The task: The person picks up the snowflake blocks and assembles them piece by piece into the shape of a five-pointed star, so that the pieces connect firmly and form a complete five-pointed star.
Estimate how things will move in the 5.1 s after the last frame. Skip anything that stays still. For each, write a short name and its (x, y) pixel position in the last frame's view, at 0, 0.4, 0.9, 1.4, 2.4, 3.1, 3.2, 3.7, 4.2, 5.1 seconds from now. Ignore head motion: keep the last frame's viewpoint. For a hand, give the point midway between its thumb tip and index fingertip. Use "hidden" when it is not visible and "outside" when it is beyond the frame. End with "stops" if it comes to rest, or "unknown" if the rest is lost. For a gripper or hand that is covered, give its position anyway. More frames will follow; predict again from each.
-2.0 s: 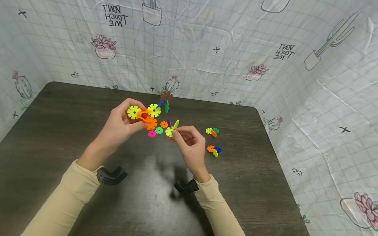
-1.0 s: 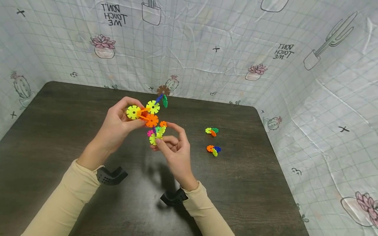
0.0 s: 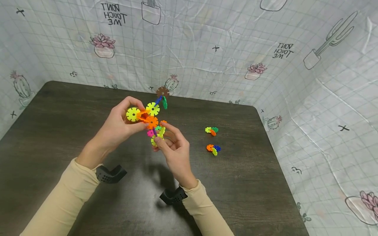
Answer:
large multicolored snowflake block assembly: (149, 112) (147, 115) (147, 118) (147, 121) (148, 118) (148, 113) (146, 112) (148, 117) (147, 113) (138, 113)
yellow and purple snowflake block cluster: (157, 136) (157, 139) (156, 140) (156, 143) (156, 139) (152, 134) (151, 134) (152, 137) (153, 133) (141, 131)
left hand: (154, 118) (153, 120) (151, 123) (151, 126) (153, 115) (149, 110) (149, 110) (150, 114) (158, 123) (154, 130)
right hand: (165, 131) (165, 134) (163, 137) (162, 138) (164, 137) (165, 135) (166, 135) (160, 133) (161, 130) (173, 120)

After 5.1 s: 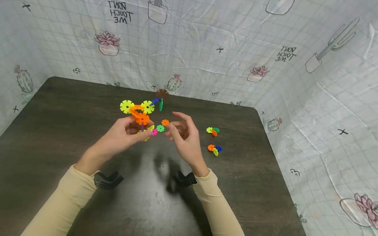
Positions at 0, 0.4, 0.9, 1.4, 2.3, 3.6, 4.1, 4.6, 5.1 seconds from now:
large multicolored snowflake block assembly: (144, 112) (153, 120) (158, 117) (155, 114) (150, 111) (154, 110) (155, 112) (152, 111) (154, 118)
yellow and purple snowflake block cluster: (146, 130) (147, 138) (147, 132) (141, 127) (134, 124) (137, 121) (138, 122) (136, 124) (138, 128)
left hand: (159, 129) (161, 138) (159, 132) (154, 122) (148, 120) (153, 118) (154, 120) (152, 122) (154, 127)
right hand: (178, 120) (180, 114) (186, 114) (185, 112) (169, 134) (166, 125) (164, 126) (162, 128) (163, 131)

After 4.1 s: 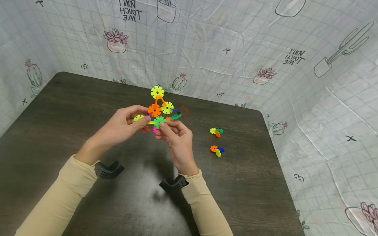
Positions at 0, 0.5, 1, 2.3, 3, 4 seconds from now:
green snowflake block: (159, 123) (158, 124) (158, 129) (156, 128) (151, 124) (157, 120)
orange, blue and yellow snowflake block cluster: (217, 151) (217, 151) (217, 151) (217, 151) (217, 151) (194, 140)
right hand: (169, 124) (167, 126) (168, 129) (164, 129) (182, 136) (199, 135)

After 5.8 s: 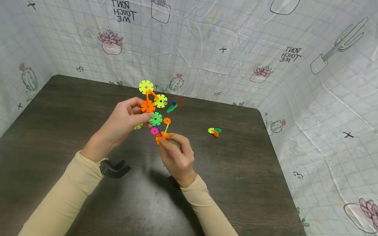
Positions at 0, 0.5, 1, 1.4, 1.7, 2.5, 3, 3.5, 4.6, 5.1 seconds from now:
large multicolored snowflake block assembly: (154, 106) (152, 103) (153, 103) (154, 104) (154, 107) (153, 113) (150, 111) (140, 110) stops
yellow and purple snowflake block cluster: (138, 126) (137, 123) (138, 123) (138, 124) (137, 126) (136, 131) (130, 114) (119, 115) (119, 113) (121, 112)
green snowflake block: (155, 119) (154, 116) (155, 116) (156, 117) (155, 119) (154, 124) (149, 121) (138, 122) stops
orange, blue and yellow snowflake block cluster: (162, 134) (158, 131) (158, 130) (157, 132) (158, 133) (156, 137) (148, 135) (138, 137) stops
orange snowflake block: (167, 121) (167, 121) (167, 121) (167, 121) (167, 121) (167, 121) (167, 121) (167, 121) (161, 127) (157, 126)
left hand: (160, 112) (158, 110) (159, 109) (161, 112) (161, 114) (160, 119) (158, 112) (147, 113) (147, 110) (148, 109)
right hand: (167, 140) (165, 136) (167, 125) (166, 127) (165, 128) (164, 130) (158, 135) (170, 124) (170, 125) (167, 125)

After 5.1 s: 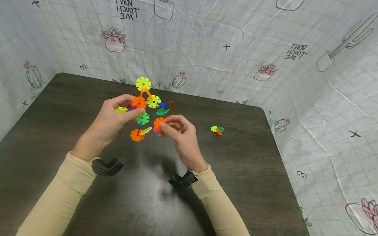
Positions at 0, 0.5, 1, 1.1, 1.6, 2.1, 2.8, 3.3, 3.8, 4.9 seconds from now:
large multicolored snowflake block assembly: (145, 108) (149, 108) (151, 106) (151, 105) (161, 106) (163, 103) (160, 102) (157, 104) (157, 104) (165, 112)
yellow and purple snowflake block cluster: (124, 110) (128, 110) (130, 108) (130, 108) (142, 104) (145, 102) (142, 100) (140, 103) (139, 99) (151, 101)
green snowflake block: (142, 118) (146, 119) (148, 116) (149, 116) (156, 113) (159, 111) (155, 108) (154, 110) (151, 110) (159, 114)
orange, blue and yellow snowflake block cluster: (140, 133) (143, 133) (145, 132) (145, 131) (150, 125) (154, 122) (149, 119) (149, 121) stops
orange snowflake block: (160, 124) (159, 127) (161, 123) (161, 123) (166, 122) (169, 117) (163, 118) (161, 119) (158, 121) (163, 128)
left hand: (152, 107) (156, 108) (157, 105) (157, 104) (157, 105) (167, 121) (161, 119) (161, 121) (165, 115) (170, 121)
right hand: (170, 123) (166, 126) (164, 125) (165, 125) (167, 120) (171, 117) (171, 122) (169, 122) (167, 124) (184, 117)

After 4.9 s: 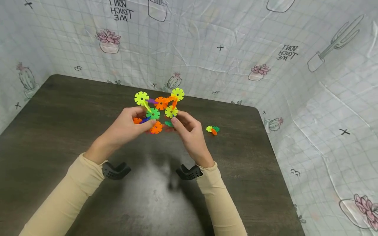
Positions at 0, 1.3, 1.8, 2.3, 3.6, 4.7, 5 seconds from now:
large multicolored snowflake block assembly: (159, 111) (160, 112) (160, 111) (158, 108) (152, 99) (149, 95) (148, 94)
yellow and purple snowflake block cluster: (145, 101) (147, 100) (147, 99) (144, 97) (136, 90) (130, 90) (129, 90)
green snowflake block: (153, 114) (153, 114) (154, 113) (152, 110) (147, 102) (144, 100) (143, 100)
orange, blue and yellow snowflake block cluster: (141, 121) (141, 120) (142, 119) (140, 119) (134, 113) stops
orange snowflake block: (156, 127) (155, 126) (156, 125) (156, 123) (153, 115) stops
yellow, green and orange snowflake block cluster: (213, 130) (213, 130) (213, 130) (211, 132) (176, 128) (163, 125) (161, 125)
left hand: (164, 121) (163, 120) (164, 120) (164, 115) (160, 107) (158, 105) (157, 104)
right hand: (178, 117) (179, 115) (197, 110) (215, 132) (177, 134) (165, 136) (163, 136)

